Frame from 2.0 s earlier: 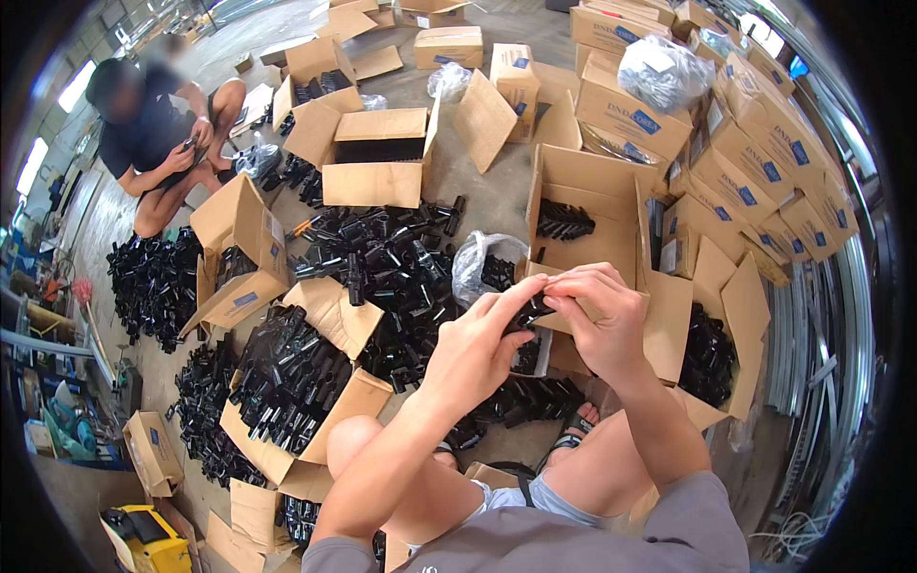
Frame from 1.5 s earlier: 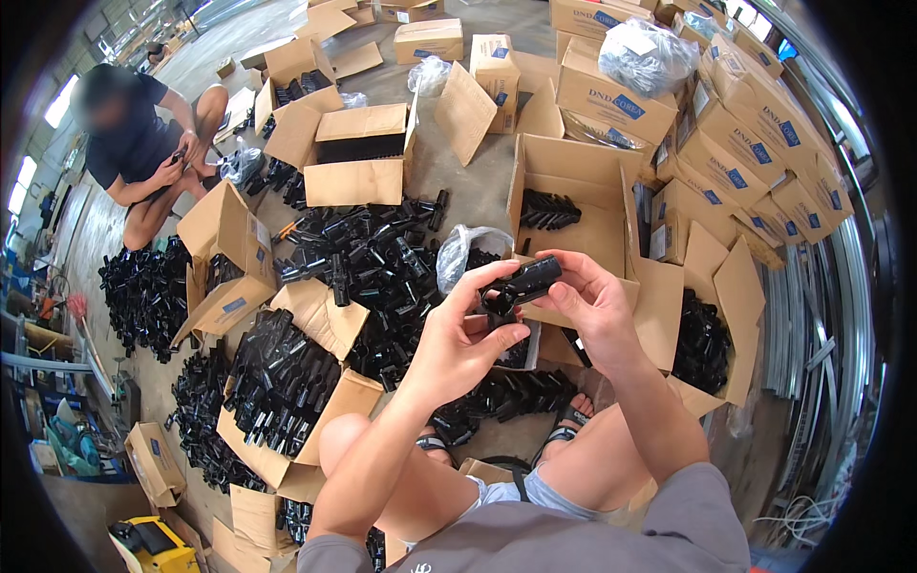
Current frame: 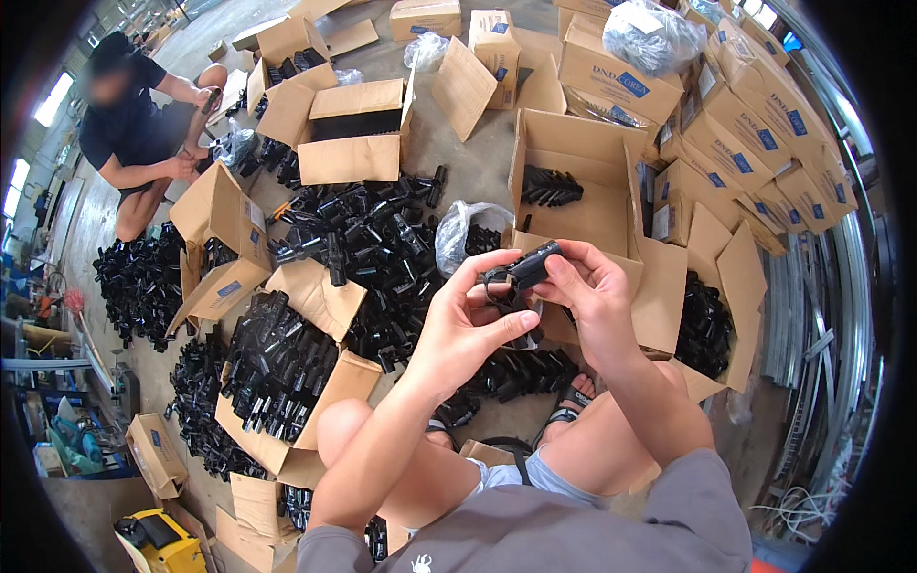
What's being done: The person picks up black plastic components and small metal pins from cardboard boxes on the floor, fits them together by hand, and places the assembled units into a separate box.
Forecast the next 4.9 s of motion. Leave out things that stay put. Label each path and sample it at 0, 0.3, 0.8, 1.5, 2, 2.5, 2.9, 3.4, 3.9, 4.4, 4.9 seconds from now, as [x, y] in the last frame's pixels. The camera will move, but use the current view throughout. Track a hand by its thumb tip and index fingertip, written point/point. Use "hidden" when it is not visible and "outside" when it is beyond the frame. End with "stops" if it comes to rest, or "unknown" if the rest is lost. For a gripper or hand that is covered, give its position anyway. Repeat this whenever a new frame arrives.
black pipe joint assembly: [519, 272] [490, 258] [379, 206] [370, 207] [370, 204] [424, 199] [514, 230] [534, 242] [533, 226] [537, 213] [538, 215]
small black nut: hidden hidden hidden hidden hidden [488, 209] [532, 222] [570, 214] [543, 235] hidden hidden
left hand: [535, 320]/[515, 256] [492, 289]/[477, 240] [375, 224]/[362, 191] [377, 229]/[354, 195] [376, 231]/[354, 195] [449, 237]/[403, 182] [519, 263]/[492, 210] [523, 256]/[514, 213] [538, 255]/[510, 202] [538, 250]/[510, 201] [544, 252]/[519, 202]
right hand: [556, 258]/[549, 246] [542, 231]/[529, 235] [494, 316]/[494, 312] [492, 317]/[494, 313] [490, 311]/[493, 306] [492, 213]/[495, 201] [536, 222]/[548, 213] [567, 222]/[580, 211] [545, 237]/[553, 222] [551, 237]/[550, 220] [563, 231]/[555, 216]

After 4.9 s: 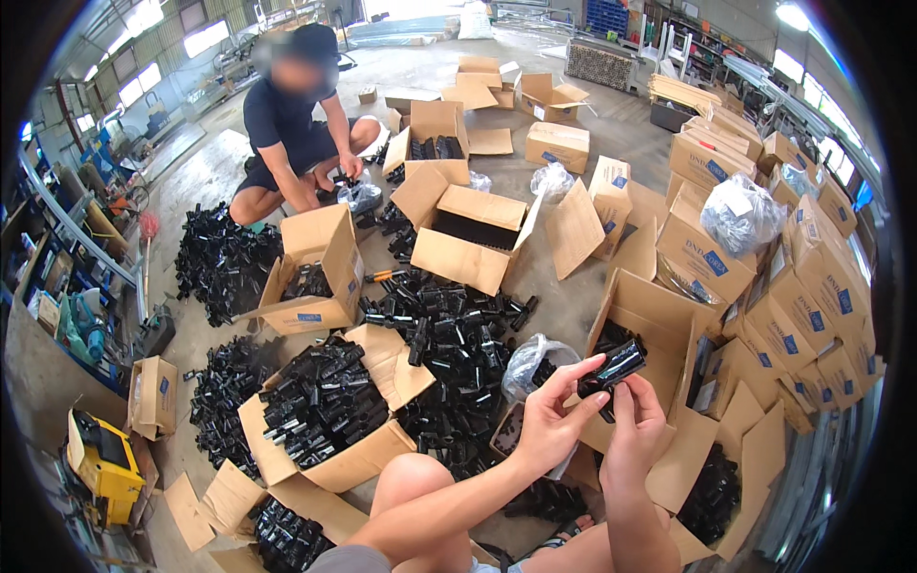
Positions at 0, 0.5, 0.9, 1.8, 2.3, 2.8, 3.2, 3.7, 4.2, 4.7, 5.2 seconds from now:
black pipe joint assembly: [609, 371] [611, 368] [612, 368] [612, 374] [607, 379] [617, 409] [619, 407] [614, 397] [613, 394] [488, 317] [495, 340]
left hand: [604, 400]/[599, 358] [608, 399]/[604, 358] [605, 398]/[601, 354] [605, 403]/[605, 357] [600, 404]/[601, 359] [610, 438]/[614, 400] [609, 440]/[616, 422] [603, 424]/[611, 400] [596, 424]/[601, 404] [483, 351]/[475, 328] [487, 362]/[484, 333]
right hand: [622, 388]/[620, 375] [622, 393]/[623, 380] [626, 385]/[617, 378] [627, 388]/[623, 377] [637, 385]/[639, 360] [663, 383]/[639, 398] [665, 377]/[646, 375] [651, 379]/[632, 382] [633, 386]/[621, 383] [555, 374]/[556, 376] [536, 371]/[544, 370]

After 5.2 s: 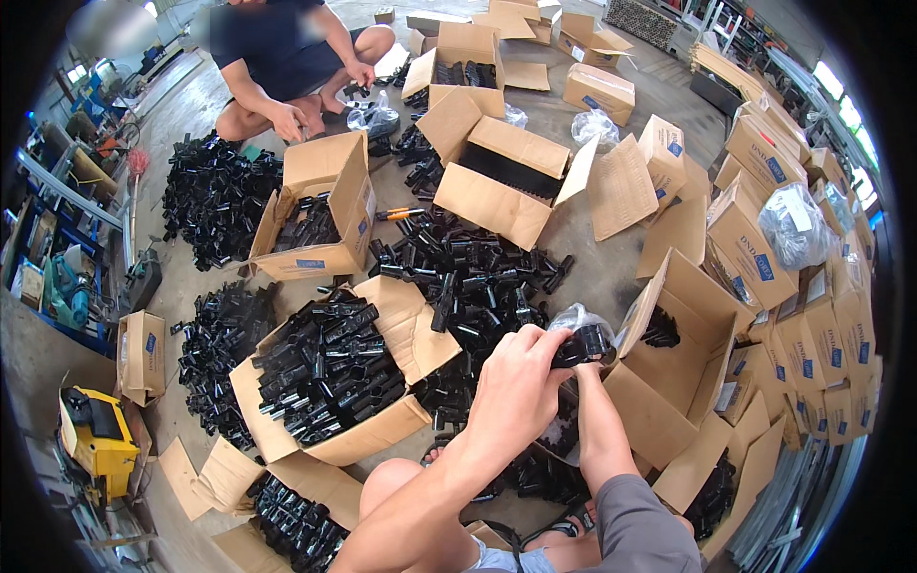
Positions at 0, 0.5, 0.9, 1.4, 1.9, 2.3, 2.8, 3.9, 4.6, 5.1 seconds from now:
black pipe joint assembly: [579, 345] [586, 351] [589, 347] [619, 407] [618, 434] [619, 434] [617, 441] [622, 451] [652, 436] [662, 454]
small black metal bolt: hidden hidden [623, 346] [663, 432] [625, 435] [625, 434] [624, 440] hidden hidden hidden
left hand: [565, 372]/[566, 334] [562, 374]/[562, 337] [574, 368]/[575, 333] [595, 416]/[616, 364] [599, 446]/[627, 409] [600, 448]/[623, 419] [601, 451]/[622, 424] [607, 459]/[625, 438] [630, 459]/[650, 425] [635, 468]/[661, 440]
right hand: [564, 338]/[571, 337] [574, 339]/[581, 340] [635, 339]/[627, 338] [668, 432]/[673, 415] [629, 445]/[633, 443] [628, 446]/[634, 443] [628, 449]/[634, 447] [630, 457]/[639, 451] [639, 465]/[654, 428] [643, 481]/[660, 443]

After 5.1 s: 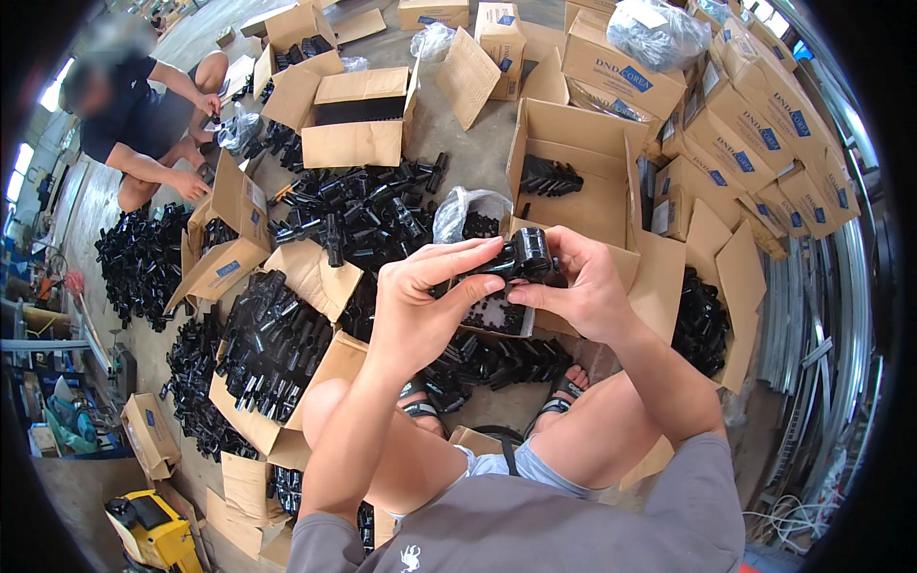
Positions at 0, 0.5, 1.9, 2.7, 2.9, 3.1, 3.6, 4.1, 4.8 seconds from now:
black pipe joint assembly: [517, 258] [513, 254] [375, 172] [391, 161] [394, 161] [392, 162] [401, 165] [409, 166] [420, 168]
left hand: [492, 284]/[496, 241] [493, 275]/[490, 248] [382, 205]/[361, 185] [394, 208]/[362, 181] [397, 209]/[364, 181] [396, 209]/[363, 181] [401, 211]/[368, 182] [411, 210]/[384, 184] [415, 213]/[385, 183]
right hand: [514, 296]/[515, 250] [560, 206]/[523, 252] [396, 191]/[398, 174] [395, 178]/[399, 167] [397, 181]/[404, 172] [398, 182]/[403, 172] [404, 183]/[409, 176] [415, 188]/[421, 184] [418, 190]/[429, 183]

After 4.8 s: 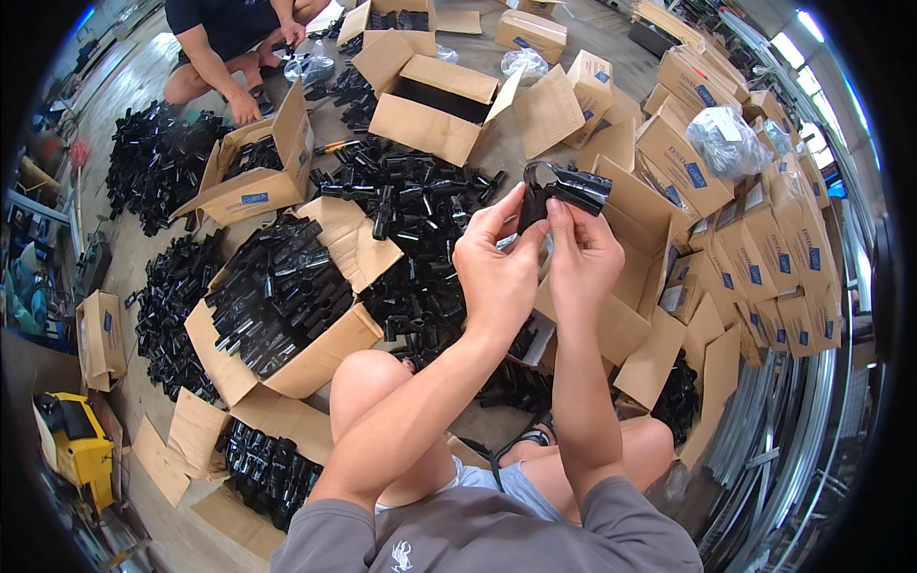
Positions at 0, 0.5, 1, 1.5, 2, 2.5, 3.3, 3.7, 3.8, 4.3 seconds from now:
black pipe joint assembly: [559, 189] [567, 195] [575, 203] [610, 250] [706, 382] hidden hidden hidden hidden hidden
left hand: [540, 225]/[521, 187] [548, 227]/[527, 187] [554, 234]/[534, 193] [594, 285]/[597, 251] [600, 313]/[584, 268] [565, 242]/[568, 241] [532, 234]/[534, 227] [542, 236]/[542, 226] stops
right hand: [550, 207]/[555, 204] [555, 212]/[564, 206] [558, 210]/[568, 207] [633, 272]/[654, 248] [722, 369]/[719, 374] [627, 350]/[616, 349] [458, 356]/[469, 355] [472, 354]/[483, 358] [476, 356]/[486, 360] [478, 360]/[485, 362]

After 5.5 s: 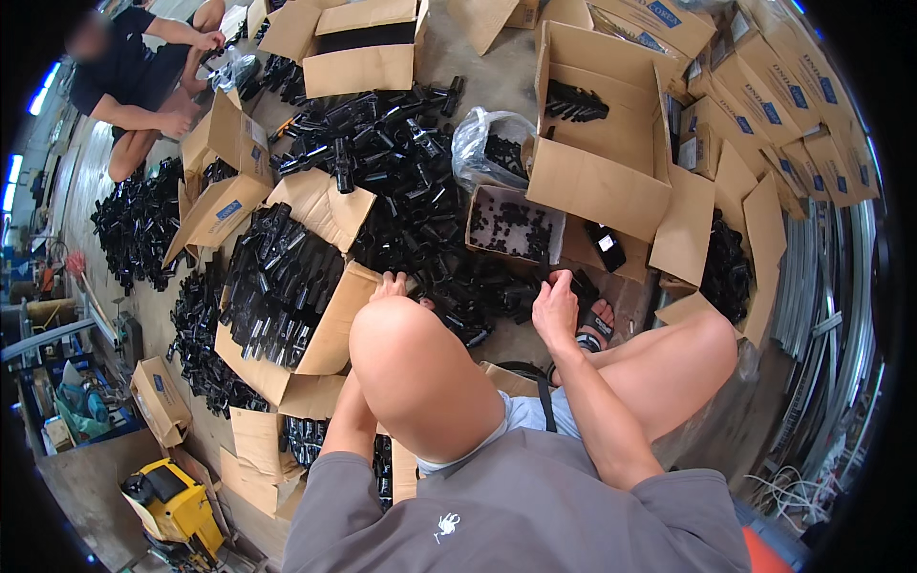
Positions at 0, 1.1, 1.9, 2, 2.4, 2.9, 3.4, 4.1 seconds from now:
black pipe joint half: hidden [405, 268] [477, 188] [484, 181] [498, 215] [522, 198] [556, 139] [518, 110]
black pipe joint half: [552, 282] [483, 307] [489, 215] [494, 213] [504, 249] [572, 185] [601, 182] [581, 142]
left hand: [423, 306]/[404, 282] [397, 262]/[399, 253] [478, 262]/[456, 160] [479, 266]/[458, 160] [490, 284]/[497, 195] [535, 221]/[510, 164] [584, 174]/[581, 117] [551, 138]/[520, 81]
right hand: [546, 282]/[554, 277] [504, 290]/[508, 280] [512, 225]/[499, 199] [515, 227]/[500, 201] [514, 246]/[501, 216] [575, 200]/[556, 185] [622, 180]/[609, 156] [599, 129]/[585, 128]

